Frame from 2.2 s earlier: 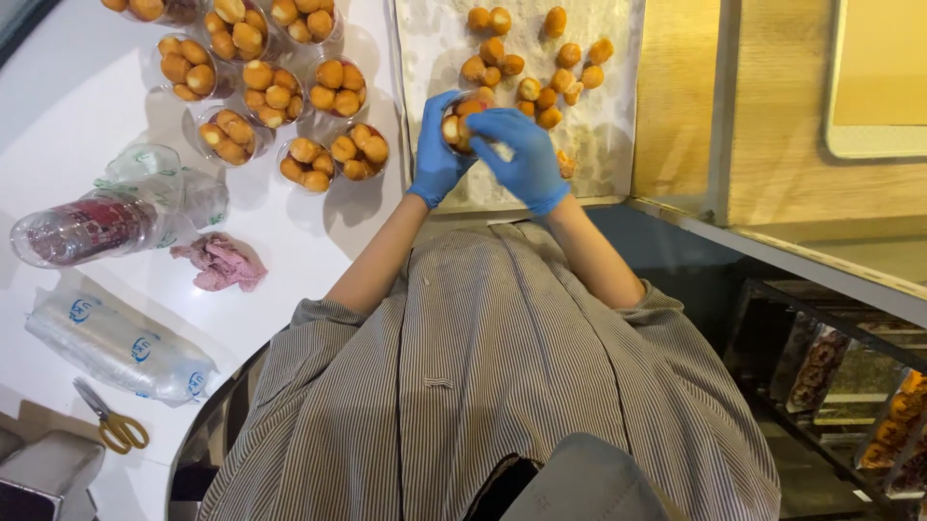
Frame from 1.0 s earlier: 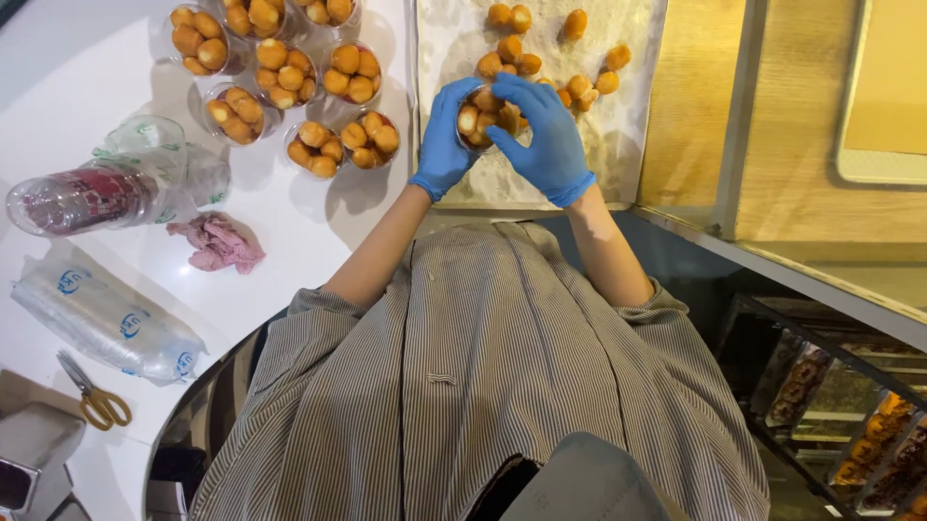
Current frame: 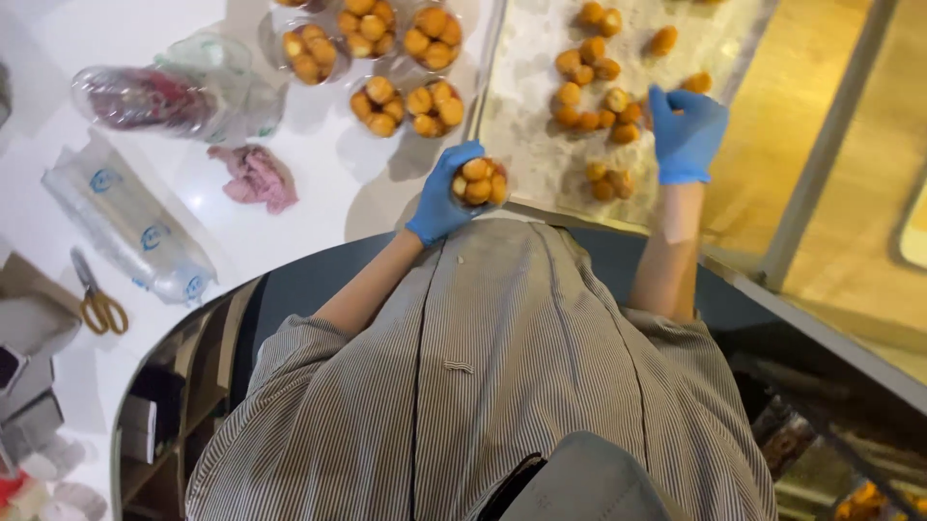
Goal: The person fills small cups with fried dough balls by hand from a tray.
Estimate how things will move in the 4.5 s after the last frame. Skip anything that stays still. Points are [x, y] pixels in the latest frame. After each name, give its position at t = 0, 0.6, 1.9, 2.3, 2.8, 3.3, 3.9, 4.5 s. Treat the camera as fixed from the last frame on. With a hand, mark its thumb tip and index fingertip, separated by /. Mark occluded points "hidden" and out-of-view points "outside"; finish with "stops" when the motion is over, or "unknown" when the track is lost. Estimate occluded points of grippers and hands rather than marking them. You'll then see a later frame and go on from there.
clear plastic cup with red print: [479, 182] [324, 128] stops
clear plastic cup with red print: hidden hidden hidden [535, 122] [558, 148] [543, 135] stops
pair of fried dough balls: [695, 85] hidden [655, 134] [669, 123] [557, 141] hidden hidden hidden
oval fried dough piece: [662, 41] [662, 41] [662, 41] [662, 41] [650, 72] hidden hidden hidden
cluster of fried dough balls: [587, 62] [587, 62] [587, 62] [587, 62] [587, 62] [587, 62] [601, 85] [550, 130]
left hand: [498, 200]/[479, 155] [363, 134]/[306, 112] outside [504, 92]/[536, 100] [527, 158]/[551, 135] [541, 162]/[543, 106] [535, 160]/[531, 108] [558, 162]/[549, 104]
right hand: [654, 100]/[664, 109] [648, 105]/[671, 76] [634, 141]/[654, 129] [640, 135]/[661, 118] [636, 89]/[660, 52] [584, 103]/[596, 71] [590, 99]/[605, 77] [604, 52]/[607, 14]

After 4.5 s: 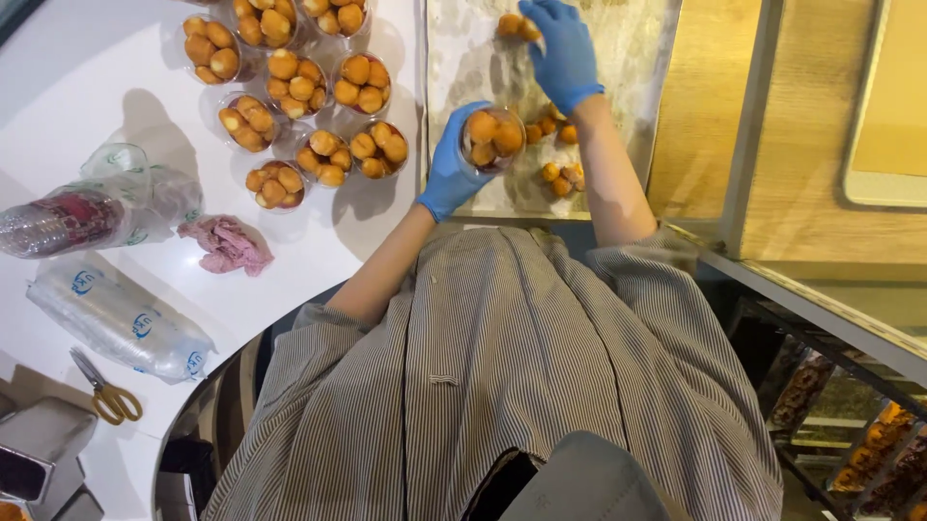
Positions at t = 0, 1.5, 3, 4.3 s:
clear plastic cup with red print: [492, 137] [488, 150] [514, 111] [379, 199]
left hand: [511, 162]/[487, 107] [507, 173]/[493, 121] [536, 135]/[513, 71] [408, 208]/[361, 181]
right hand: [532, 40]/[524, 2] [523, 135]/[505, 117] [531, 134]/[533, 93] [569, 111]/[566, 80]

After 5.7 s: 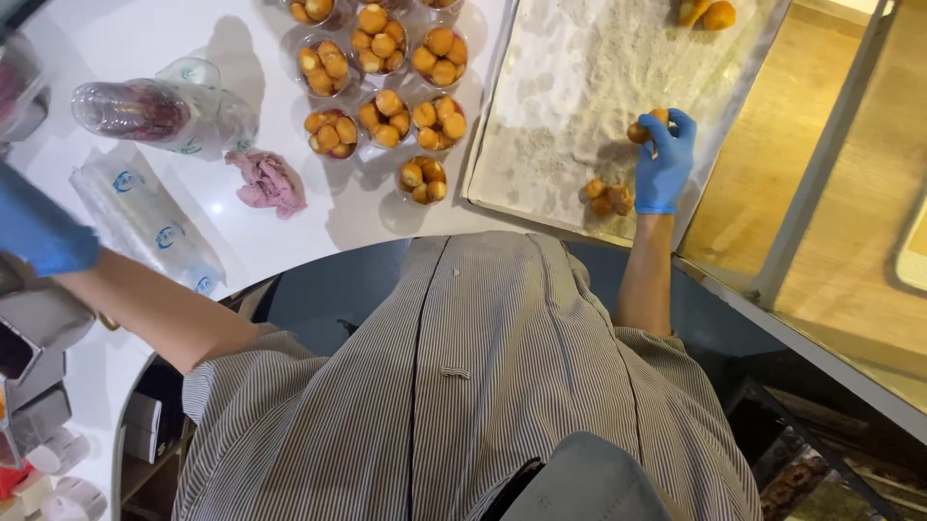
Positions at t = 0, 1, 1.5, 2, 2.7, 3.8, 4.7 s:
clear plastic cup with red print: hidden [553, 120] [529, 95] [531, 95] [563, 107] [549, 148] [557, 129]
short strip of fried dough balls: [647, 126] [547, 121] [523, 94] [525, 94] [554, 114] hidden hidden
left hand: [151, 136]/[83, 96] [559, 150]/[556, 82] [538, 122]/[526, 57] [540, 124]/[528, 59] [554, 136]/[559, 72] [564, 163]/[565, 109] [567, 159]/[558, 95]
right hand: [645, 140]/[645, 118] [660, 38]/outside unknown

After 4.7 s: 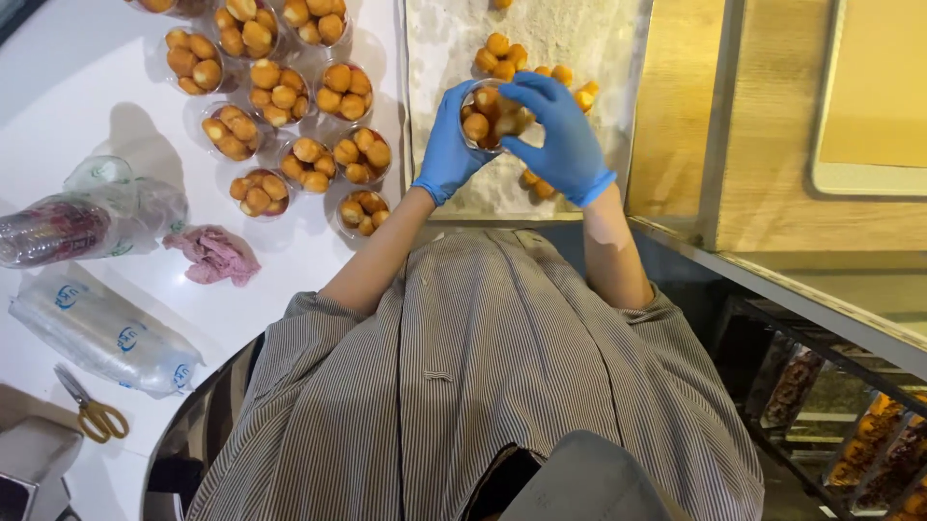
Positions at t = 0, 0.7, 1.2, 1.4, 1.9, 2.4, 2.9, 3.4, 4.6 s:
clear plastic cup with red print: [490, 119] [468, 127] [478, 127] [486, 125] [480, 120] [478, 131] [424, 177] [264, 245] [277, 234]
row of three fried dough balls: [552, 75] [540, 73] [535, 81] [493, 111] [484, 100] hidden hidden hidden hidden
elongated fried dough piece: [585, 95] [585, 95] [585, 95] [585, 95] [585, 95] [585, 95] [585, 95] [585, 95] [566, 119]
left hand: [508, 145]/[481, 84] [487, 149]/[453, 95] [489, 149]/[466, 93] [496, 147]/[479, 89] [496, 140]/[475, 84] [496, 148]/[476, 90] [448, 190]/[423, 131] [315, 239]/[264, 209] outside
right hand: [512, 135]/[512, 83] [560, 87]/[548, 59] [543, 95]/[539, 73] [510, 130]/[496, 99] [550, 99]/[542, 77] [496, 133]/[481, 123] [475, 145]/[457, 119] [557, 85]/[564, 47] [566, 124]/[572, 103]

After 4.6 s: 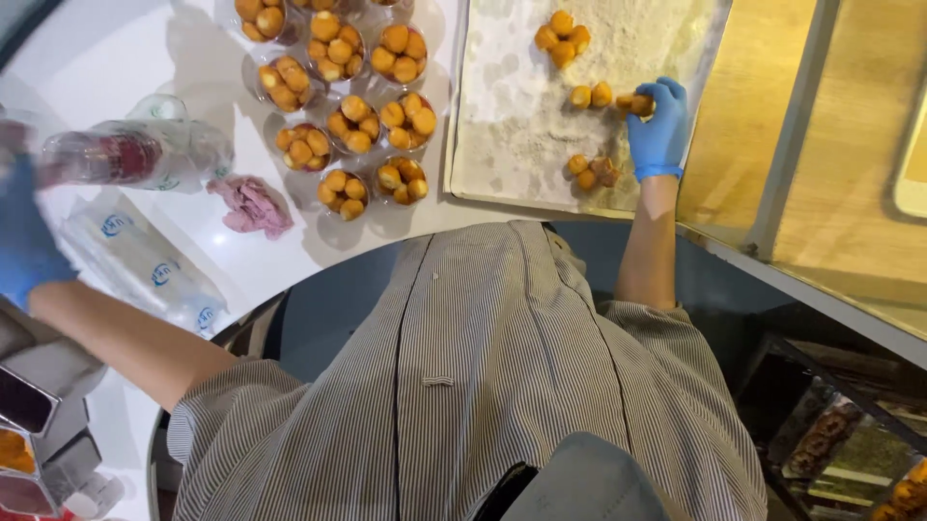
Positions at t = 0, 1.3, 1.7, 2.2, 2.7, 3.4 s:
clear plastic cup with red print: [20, 149] [503, 112] [505, 91] [512, 85] [513, 97] [508, 108]
elongated fried dough piece: [634, 104] [492, 110] [494, 87] hidden hidden hidden
pair of fried dough balls: [591, 95] [591, 95] [591, 95] [591, 95] [560, 76] [500, 97]
oval fried dough piece: outside outside outside [519, 66] hidden hidden
left hand: [52, 161]/[27, 149] [508, 139]/[486, 79] [514, 120]/[490, 52] [522, 115]/[505, 49] [509, 122]/[506, 61] [519, 135]/[496, 76]
right hand: [631, 110]/[641, 89] [579, 7]/outside outside [579, 73]/[584, 28] [551, 97]/[561, 49] [564, 35]/[569, 4]

